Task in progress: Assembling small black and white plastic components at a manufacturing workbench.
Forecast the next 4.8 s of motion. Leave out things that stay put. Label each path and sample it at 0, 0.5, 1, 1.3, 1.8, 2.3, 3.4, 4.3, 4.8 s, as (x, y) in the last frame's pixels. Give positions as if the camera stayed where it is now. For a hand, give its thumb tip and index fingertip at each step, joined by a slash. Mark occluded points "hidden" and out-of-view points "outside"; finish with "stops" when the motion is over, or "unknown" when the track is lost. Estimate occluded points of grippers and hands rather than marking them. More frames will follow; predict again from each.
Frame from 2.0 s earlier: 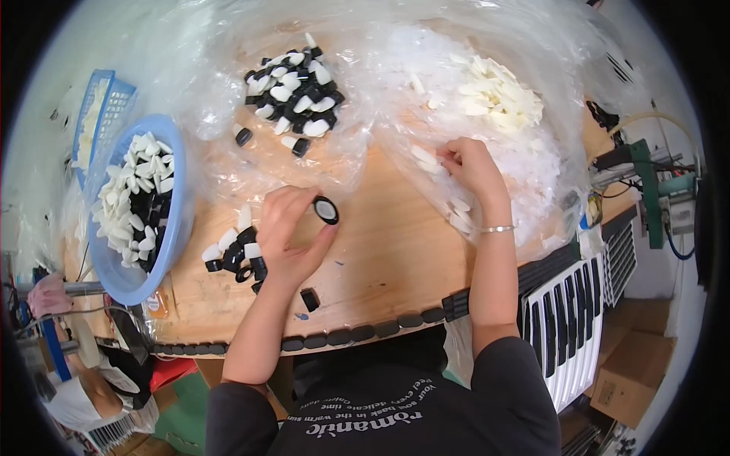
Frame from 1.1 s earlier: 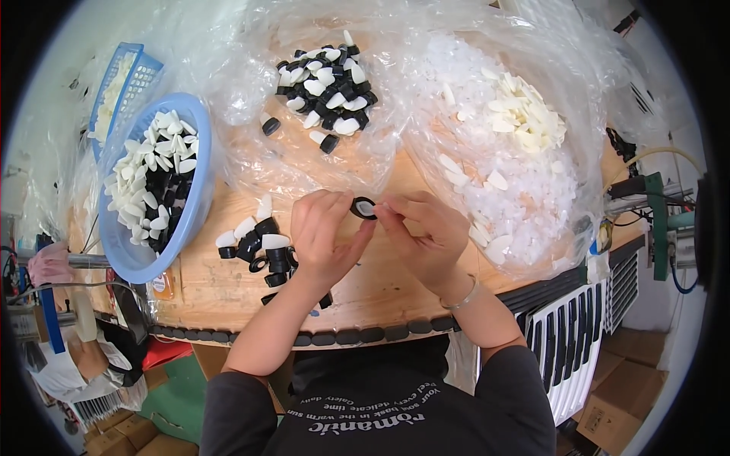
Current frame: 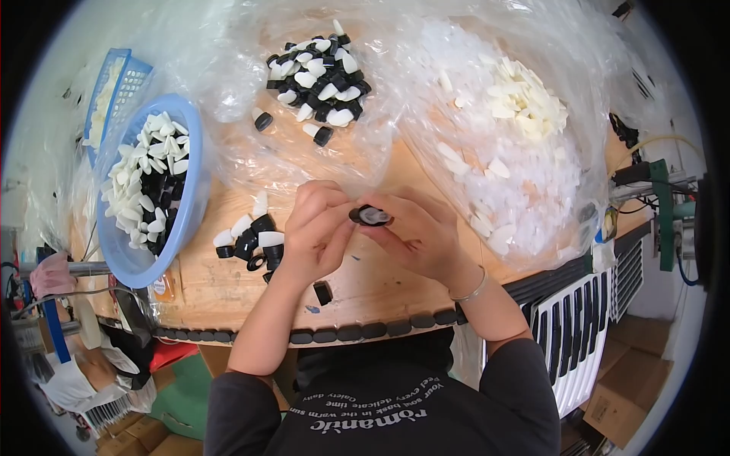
black plastic cap with white tip: (370, 215) (358, 232) (359, 231) (364, 232) (368, 218) (359, 219) (336, 198) (343, 196) (349, 201)
small translucent plastic insert: hidden hidden hidden hidden hidden hidden hidden (458, 141) (354, 196)
left hand: (350, 220)/(355, 206) (350, 230)/(353, 212) (350, 227)/(349, 216) (349, 229)/(352, 217) (356, 226)/(352, 200) (351, 222)/(341, 197) (335, 208)/(321, 178) (346, 207)/(337, 176) (352, 212)/(344, 186)
right hand: (363, 226)/(365, 194) (357, 240)/(358, 212) (358, 241)/(358, 214) (361, 243)/(358, 218) (362, 235)/(367, 207) (359, 234)/(355, 199) (416, 166)/(411, 153) (433, 141)/(436, 139) (357, 202)/(361, 203)

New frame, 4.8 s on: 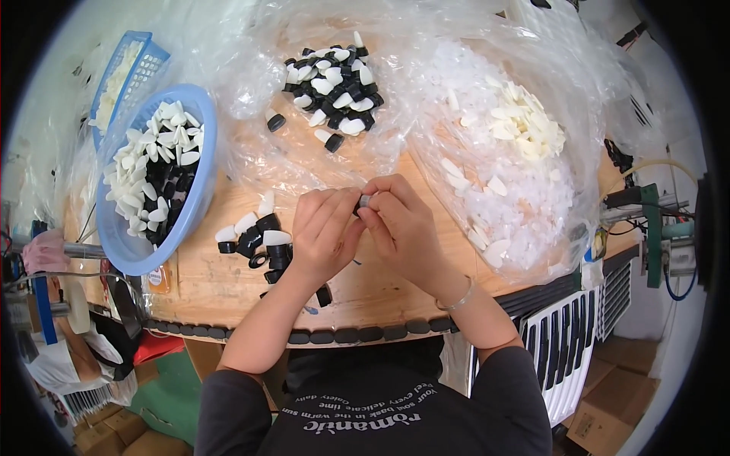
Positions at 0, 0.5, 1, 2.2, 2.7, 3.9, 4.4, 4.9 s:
black plastic cap with white tip: (362, 205) (368, 215) (371, 222) (379, 200) hidden (356, 53) stops
black plastic cap with white tip: (278, 247) (278, 247) (278, 247) (278, 247) (276, 249) (360, 211) (366, 193) (369, 192)
small translucent plastic insert: (365, 201) (372, 214) hidden hidden hidden hidden hidden hidden
left hand: (359, 217)/(356, 190) (364, 224)/(365, 196) (368, 229)/(370, 202) (345, 201)/(345, 206) (269, 233)/(271, 220) (360, 224)/(355, 205) (352, 206)/(349, 191) (348, 200)/(345, 198)
right hand: (367, 207)/(371, 208) (373, 212)/(373, 198) (371, 218)/(371, 209) (379, 199)/(375, 192) (371, 105)/(377, 83) (368, 212)/(366, 202) (371, 207)/(363, 194) (367, 208)/(366, 189)

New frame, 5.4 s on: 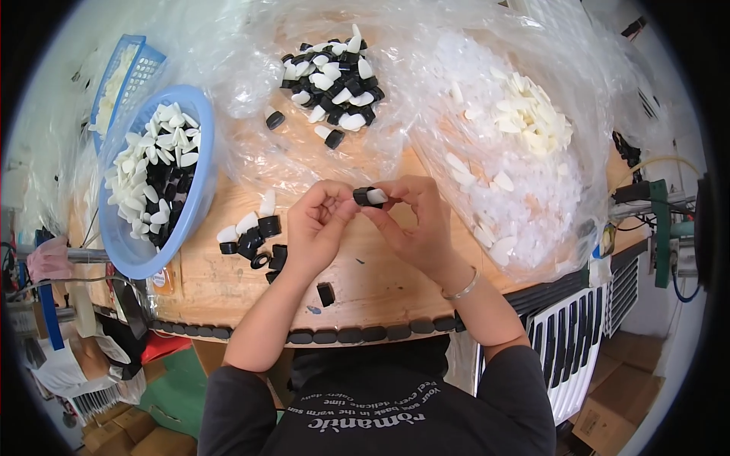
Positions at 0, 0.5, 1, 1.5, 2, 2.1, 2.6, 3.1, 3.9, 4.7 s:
black plastic cap with white tip: (367, 196) (366, 199) (367, 203) (369, 211) (369, 219) (370, 217) (369, 217) (366, 212) (339, 191) (362, 202)
left hand: (352, 202)/(352, 196) (350, 202)/(349, 198) (355, 210)/(355, 197) (359, 221)/(361, 202) (352, 228)/(360, 214) (356, 226)/(362, 212) (356, 229)/(357, 204) (357, 218)/(353, 190) (344, 206)/(333, 170) (360, 218)/(359, 183)
right hand: (367, 211)/(389, 188) (366, 213)/(379, 196) (365, 218)/(376, 206) (364, 221)/(374, 209) (365, 234)/(371, 223) (366, 232)/(371, 220) (365, 231)/(375, 214) (360, 225)/(376, 209) (488, 157)/(486, 152) (501, 161)/(505, 156)

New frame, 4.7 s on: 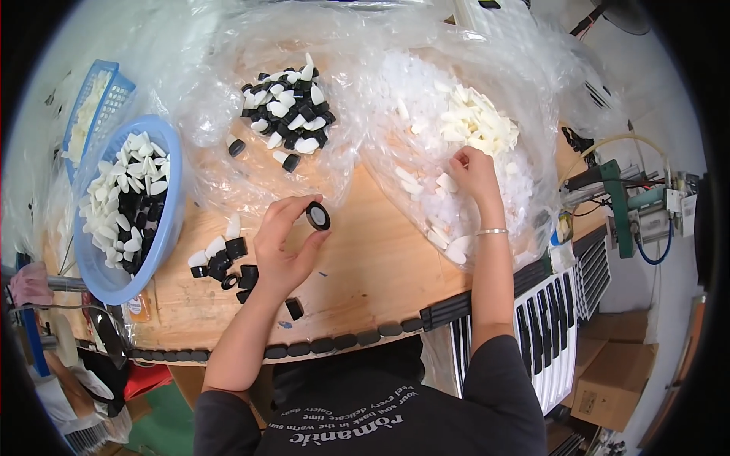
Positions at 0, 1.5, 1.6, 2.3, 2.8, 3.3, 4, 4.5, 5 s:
black plastic cap with white tip: (318, 215) (318, 224) (317, 224) (324, 234) (306, 212) (320, 216) (328, 226) (331, 227) (335, 210)
left hand: (318, 232)/(314, 199) (318, 233)/(306, 209) (318, 233)/(306, 209) (325, 237)/(325, 218) (308, 224)/(299, 195) (321, 226)/(314, 196) (323, 234)/(323, 211) (331, 237)/(331, 207) (315, 227)/(314, 226)
right hand: (449, 168)/(453, 163) (331, 235)/(330, 228) (330, 235)/(329, 227) (322, 236)/(314, 226) (440, 140)/(439, 137) (436, 150)/(436, 149) (336, 224)/(339, 221) (329, 226)/(332, 220) (339, 208)/(337, 202)

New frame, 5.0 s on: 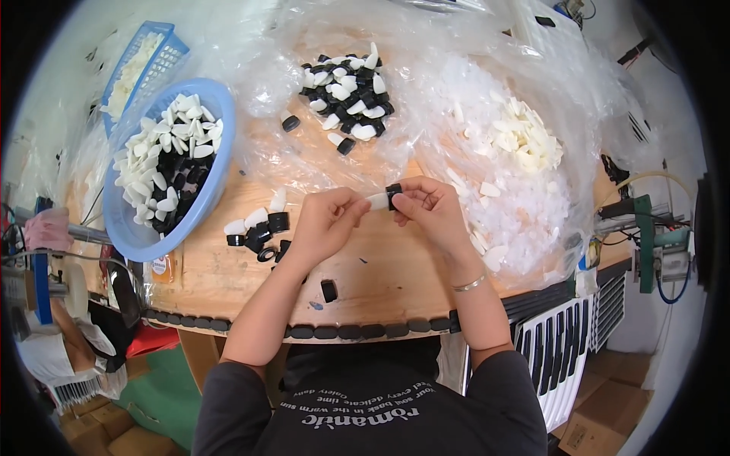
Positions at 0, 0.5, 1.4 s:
black plastic cap with white tip: (258, 226) (289, 224) (353, 220)
left hand: (365, 211)/(364, 211) (279, 214)/(267, 210) (353, 230)/(364, 206)
right hand: (393, 197)/(391, 191) (441, 97)/(457, 73) (473, 170)/(476, 165)

